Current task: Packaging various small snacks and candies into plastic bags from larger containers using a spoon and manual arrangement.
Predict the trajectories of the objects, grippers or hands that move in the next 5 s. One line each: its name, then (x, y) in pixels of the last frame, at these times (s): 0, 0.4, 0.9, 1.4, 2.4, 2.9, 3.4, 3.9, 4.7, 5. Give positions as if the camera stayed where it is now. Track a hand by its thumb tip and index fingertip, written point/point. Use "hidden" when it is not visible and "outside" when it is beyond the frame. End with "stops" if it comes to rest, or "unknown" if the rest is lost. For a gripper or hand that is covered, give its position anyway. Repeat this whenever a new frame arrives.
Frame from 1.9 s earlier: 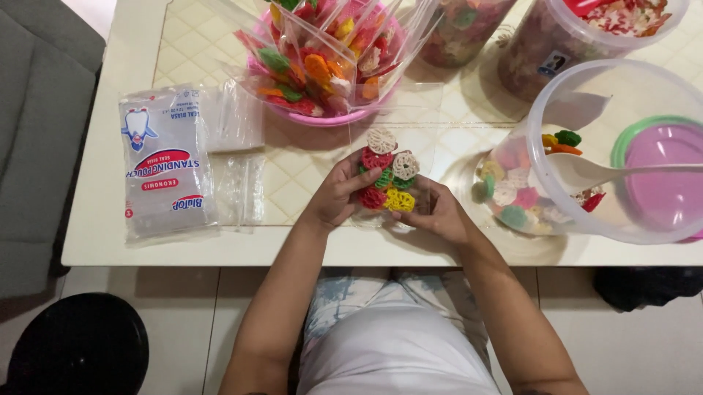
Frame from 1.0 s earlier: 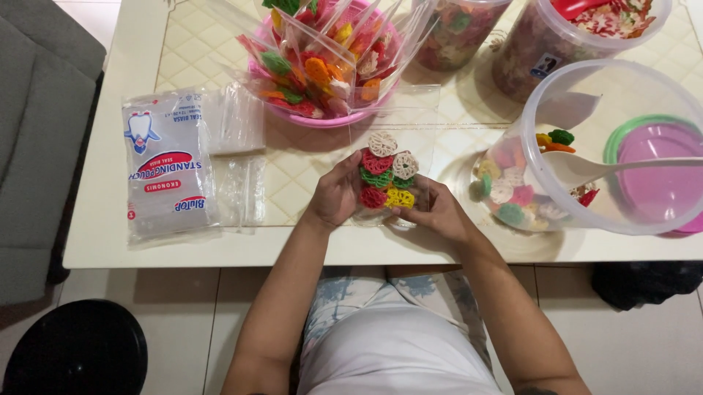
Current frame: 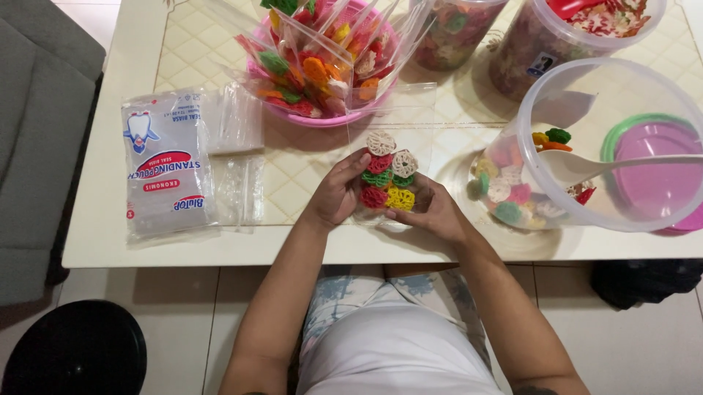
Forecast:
clear zip bag of colorful round crackers: (388, 170) (389, 171) (392, 172) (392, 173) (380, 174) (388, 183) (395, 175) (401, 182) (403, 190) (411, 195)
white plastic spoon: (591, 168) (591, 168) (591, 168) (591, 168) (591, 168) (591, 168) (578, 166) (562, 181) (621, 129) (542, 149)
red round cracker: hidden hidden hidden hidden hidden hidden hidden hidden (561, 133) (485, 160)
left hand: (367, 156)/(380, 145) (368, 155)/(382, 146) (371, 158)/(385, 146) (377, 181)/(389, 150) (381, 161)/(370, 144) (421, 193)/(359, 123) (423, 188)/(386, 128) (426, 203)/(393, 128) (433, 216)/(413, 134) (445, 226)/(422, 133)
right hand: (384, 216)/(389, 186) (387, 211)/(387, 182) (394, 203)/(394, 181) (389, 203)/(388, 178) (386, 208)/(390, 187) (483, 251)/(469, 219) (602, 164)/(605, 157) (568, 184)/(567, 174) (655, 132)/(665, 150) (579, 154)/(588, 161)

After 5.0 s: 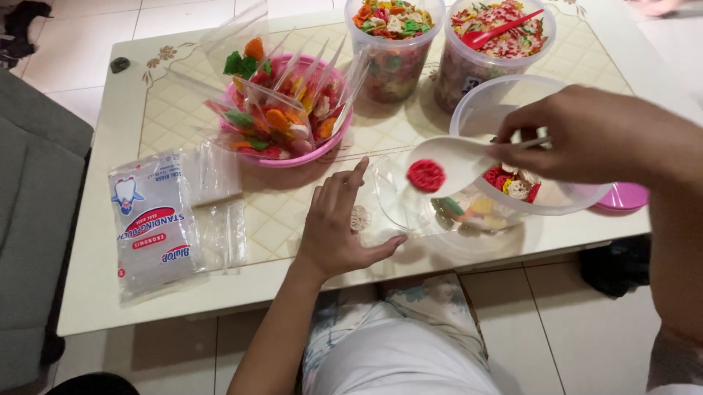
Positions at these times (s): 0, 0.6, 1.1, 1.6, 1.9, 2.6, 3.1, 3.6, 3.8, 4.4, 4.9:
clear zip bag of colorful round crackers: (367, 214) (356, 216) (359, 217) (358, 217) (363, 217) (348, 223) (341, 227) (357, 218) (356, 219) (350, 223) (352, 233)
white plastic spoon: (472, 158) (531, 102) (505, 185) (532, 150) (493, 147) (528, 111) (500, 159) (518, 173) stops
red round cracker: (425, 174) (362, 230) (364, 230) (363, 231) (370, 232) (357, 232) (355, 227) (373, 203) (371, 201) (362, 204) (370, 216)
green round cracker: hidden hidden hidden (488, 160) (445, 161) (349, 217) (346, 208) (351, 198) (348, 198) (339, 200) (348, 200)
left hand: (404, 238)/(365, 160) (392, 234)/(356, 163) (391, 236)/(357, 165) (390, 233)/(356, 163) (397, 236)/(361, 160) (385, 238)/(346, 173) (350, 210)/(342, 174) (360, 209)/(350, 178) (352, 213)/(342, 185) (352, 215)/(348, 194) (362, 220)/(359, 203)
right hand: (496, 157)/(508, 162) (554, 103)/(570, 103) (513, 186)/(512, 187) (554, 148)/(568, 161) (513, 148)/(532, 155) (548, 121)/(565, 116) (505, 156)/(505, 143) (362, 249)/(368, 213) (347, 240)/(350, 225) (341, 245)/(343, 236) (370, 192)/(363, 192)

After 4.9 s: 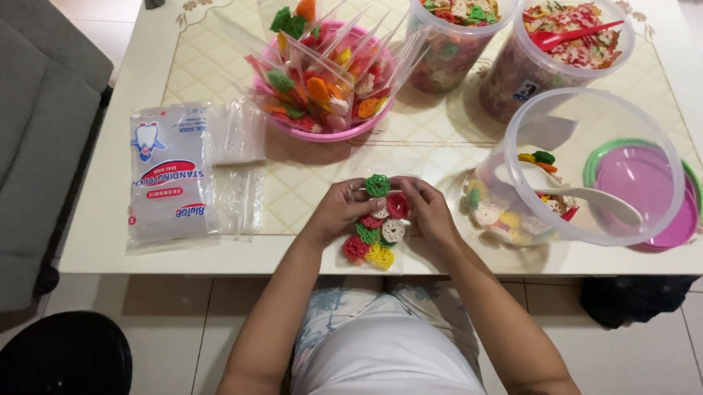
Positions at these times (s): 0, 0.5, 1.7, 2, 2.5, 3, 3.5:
clear zip bag of colorful round crackers: (376, 219) (379, 230) (376, 242) (376, 244) (374, 233) stops
red round cracker: (397, 205) (397, 216) (395, 223) (395, 226) (394, 218) stops
green round cracker: (377, 185) (377, 196) (374, 208) (373, 213) (373, 201) stops
left hand: (390, 208)/(388, 190) (373, 181)/(373, 179) (380, 187)/(378, 186) (388, 195)/(384, 192) (371, 175)/(375, 182) (364, 172)/(372, 178) (325, 127)/(332, 146)
right hand: (402, 181)/(392, 179) (389, 186)/(387, 186) (383, 193)/(386, 191) (381, 194)/(384, 195) (384, 183)/(385, 181) (402, 178)/(390, 186) (402, 187)/(391, 186)

